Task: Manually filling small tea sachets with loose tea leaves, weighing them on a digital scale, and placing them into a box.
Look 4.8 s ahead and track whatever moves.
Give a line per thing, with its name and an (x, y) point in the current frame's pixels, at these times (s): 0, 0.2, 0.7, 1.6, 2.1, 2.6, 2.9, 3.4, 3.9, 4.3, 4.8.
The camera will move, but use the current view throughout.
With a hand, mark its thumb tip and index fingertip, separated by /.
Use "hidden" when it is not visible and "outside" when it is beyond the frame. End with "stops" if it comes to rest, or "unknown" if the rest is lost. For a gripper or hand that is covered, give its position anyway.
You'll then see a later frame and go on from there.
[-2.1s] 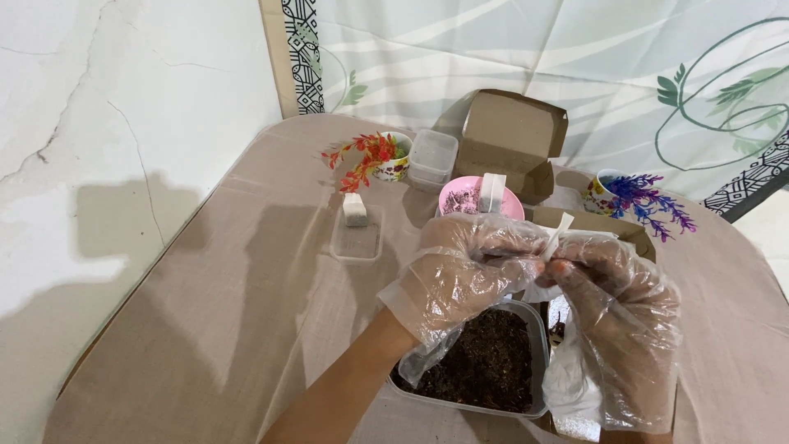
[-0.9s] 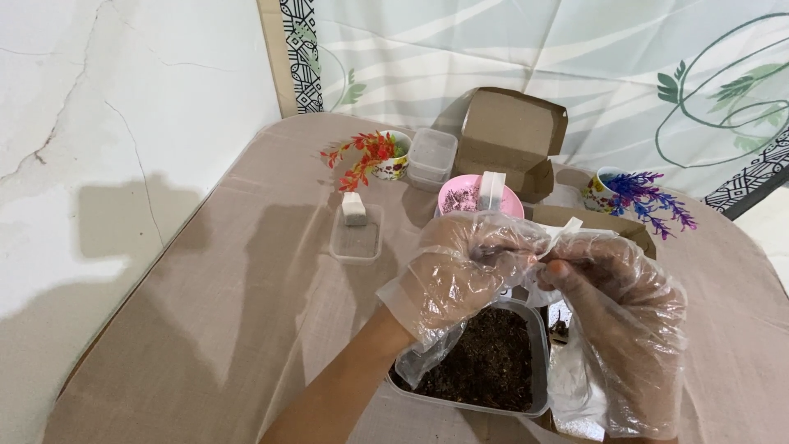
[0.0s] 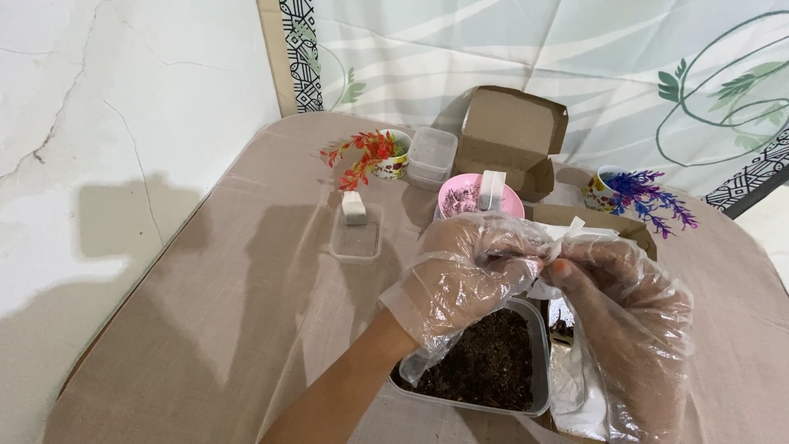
white paper tea sachet: (561, 243) (561, 243) (561, 243) (553, 251) (555, 255) (555, 257) (552, 254) (554, 257) (550, 259) (523, 267) (492, 308)
left hand: (529, 260)/(545, 248) (540, 256)/(544, 249) (535, 259)/(547, 249) (541, 258)/(543, 263) (541, 254)/(532, 262) (519, 241)/(548, 253) (544, 260)/(547, 261) (544, 255)/(551, 259) (549, 273)/(547, 249) (521, 249)/(510, 259) (500, 280)/(510, 245)
right hand: (551, 265)/(560, 259) (555, 265)/(557, 262) (545, 265)/(557, 261) (574, 263)/(560, 265) (583, 268)/(567, 266) (582, 269)/(568, 267) (561, 281)/(552, 273) (545, 279)/(555, 267) (540, 272)/(548, 268) (546, 269)/(545, 259) (502, 287)/(498, 267)

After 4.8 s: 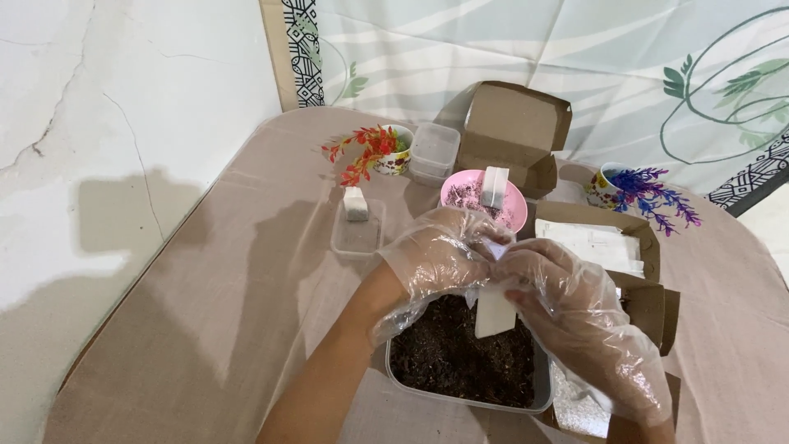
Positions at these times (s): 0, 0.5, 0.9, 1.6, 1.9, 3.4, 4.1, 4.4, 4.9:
white paper tea sachet: (496, 306) (507, 279) (505, 272) (517, 264) (518, 261) (532, 250) (504, 231) (498, 226) (494, 233)
left hand: (504, 277)/(514, 243) (501, 278)/(511, 243) (498, 258)/(493, 257) (497, 267)/(498, 257) (495, 261)/(499, 253) (504, 265)/(504, 274) (481, 245)/(488, 252) (472, 244)/(479, 246) (468, 248)/(462, 247)
right hand: (506, 284)/(502, 264) (534, 262)/(527, 263) (527, 266)/(524, 261) (541, 258)/(539, 254) (530, 265)/(535, 255) (542, 270)/(540, 259) (617, 276)/(583, 287) (521, 328)/(490, 313) (484, 354)/(468, 333)

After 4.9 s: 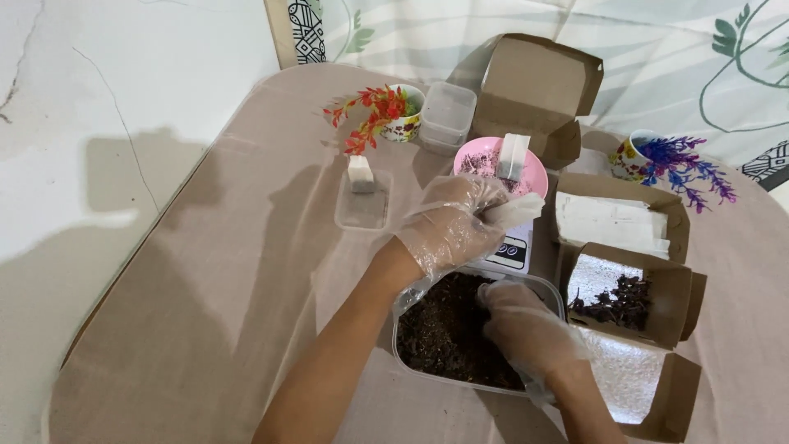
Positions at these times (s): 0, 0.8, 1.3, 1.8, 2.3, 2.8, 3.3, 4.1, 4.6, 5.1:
white paper tea sachet: (514, 211) (505, 204) (502, 210) (507, 222) (499, 246) (501, 265) (515, 285) (522, 291) (525, 299) (512, 282)
left hand: (484, 226)/(478, 226) (487, 212)/(471, 217) (494, 215)/(468, 223) (502, 220)/(468, 229) (475, 257)/(467, 252) (469, 279)/(476, 281) (479, 294)/(483, 297) (473, 302)/(490, 306) (483, 310)/(492, 312) (482, 297)/(494, 303)
right hand: (494, 333)/(477, 311) (503, 289)/(483, 286) (493, 295)/(475, 287) (515, 300)/(490, 293) (500, 305)/(479, 306) (528, 298)/(509, 300) (548, 285)/(541, 273) (573, 300)/(537, 289) (559, 300)/(539, 297) (601, 297)/(540, 310)

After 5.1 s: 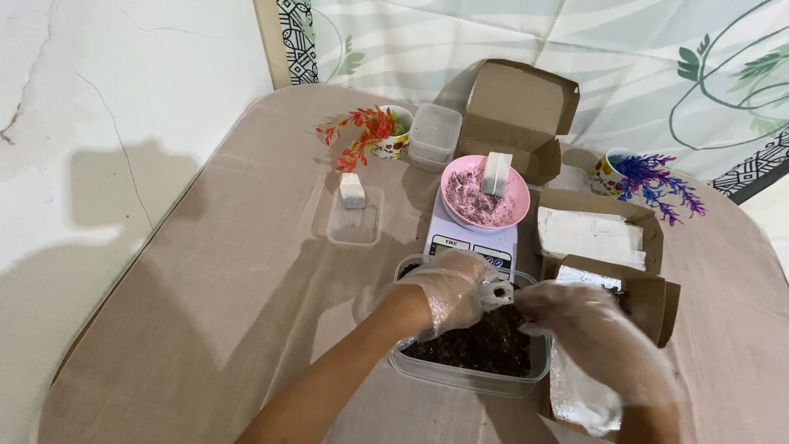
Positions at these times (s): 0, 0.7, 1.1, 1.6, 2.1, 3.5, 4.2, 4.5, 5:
white paper tea sachet: (496, 294) (485, 289) (484, 288) (488, 290) (503, 313) (502, 309) (484, 289) stops
left hand: (468, 308)/(479, 314) (469, 305)/(467, 301) (466, 304)/(465, 301) (459, 304)/(463, 305) (465, 319)/(471, 325) (462, 316)/(470, 323) (468, 298)/(460, 300) (462, 298)/(459, 298) (454, 297)/(454, 296)
right hand: (582, 307)/(525, 321) (497, 334)/(490, 332) (480, 327)/(473, 310) (509, 315)/(498, 292) (524, 314)/(511, 298) (558, 319)/(516, 301) (500, 323)/(498, 338) (488, 315)/(491, 325) (466, 311)/(463, 327)

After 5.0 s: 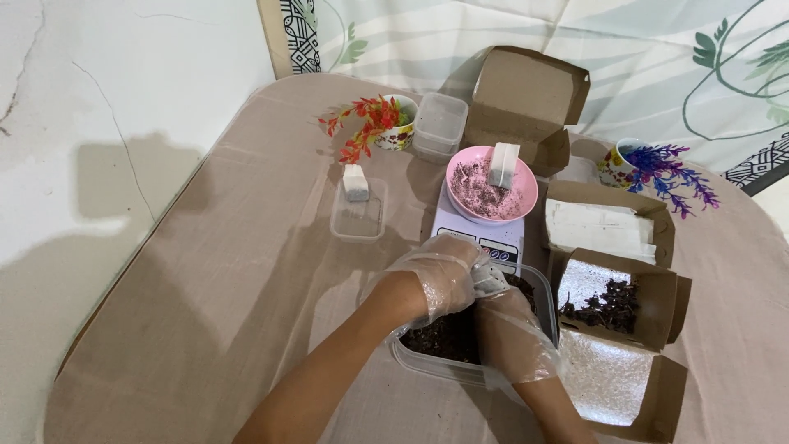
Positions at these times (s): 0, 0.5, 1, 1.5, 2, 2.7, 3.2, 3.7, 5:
white paper tea sachet: (489, 280) (500, 297) (506, 303) (509, 305) (499, 295) (497, 289) (513, 284) (515, 275) (522, 270)
left hand: (460, 290)/(460, 290) (462, 301)/(472, 306) (469, 309)/(476, 314) (471, 314)/(474, 317) (486, 310)/(476, 300) (479, 303)/(476, 305) (488, 301)/(481, 303) (499, 305)/(498, 292) (505, 289)/(503, 281)
right hand: (472, 305)/(469, 321) (537, 300)/(527, 284) (533, 309)/(512, 295) (528, 302)/(516, 298) (533, 320)/(499, 297) (508, 322)/(495, 310) (533, 294)/(519, 292) (518, 296)/(517, 280) (516, 285)/(506, 283)

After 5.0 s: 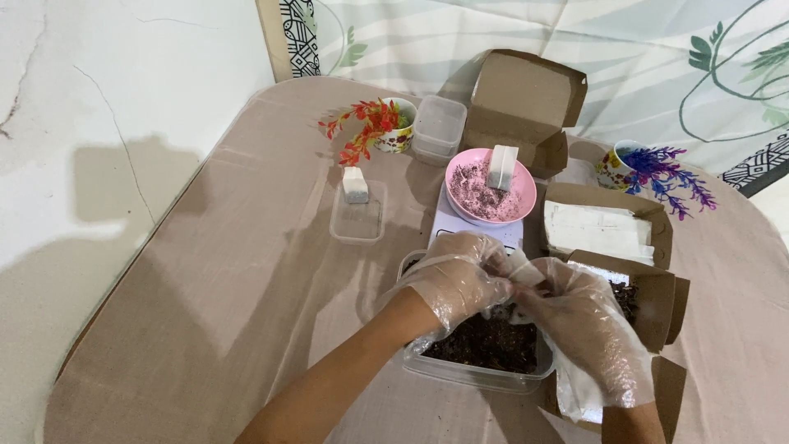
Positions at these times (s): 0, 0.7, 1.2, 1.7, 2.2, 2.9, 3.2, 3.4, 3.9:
white paper tea sachet: (520, 271) (518, 270) (516, 277) (512, 276) (520, 271) (520, 272) (520, 270) (511, 279) (525, 295)
left hand: (504, 290)/(502, 282) (517, 295)/(519, 275) (497, 269)/(482, 272) (491, 284)/(479, 274) (480, 281)/(475, 273) (479, 283)/(475, 274) (480, 286)/(480, 278) (505, 299)/(505, 289) (494, 292)/(495, 287)
right hand: (515, 286)/(505, 284) (523, 285)/(510, 279) (533, 295)/(513, 284) (499, 325)/(523, 246) (530, 284)/(532, 269) (537, 278)/(530, 283) (538, 279)/(531, 282) (510, 279)/(509, 275) (509, 285)/(506, 264)

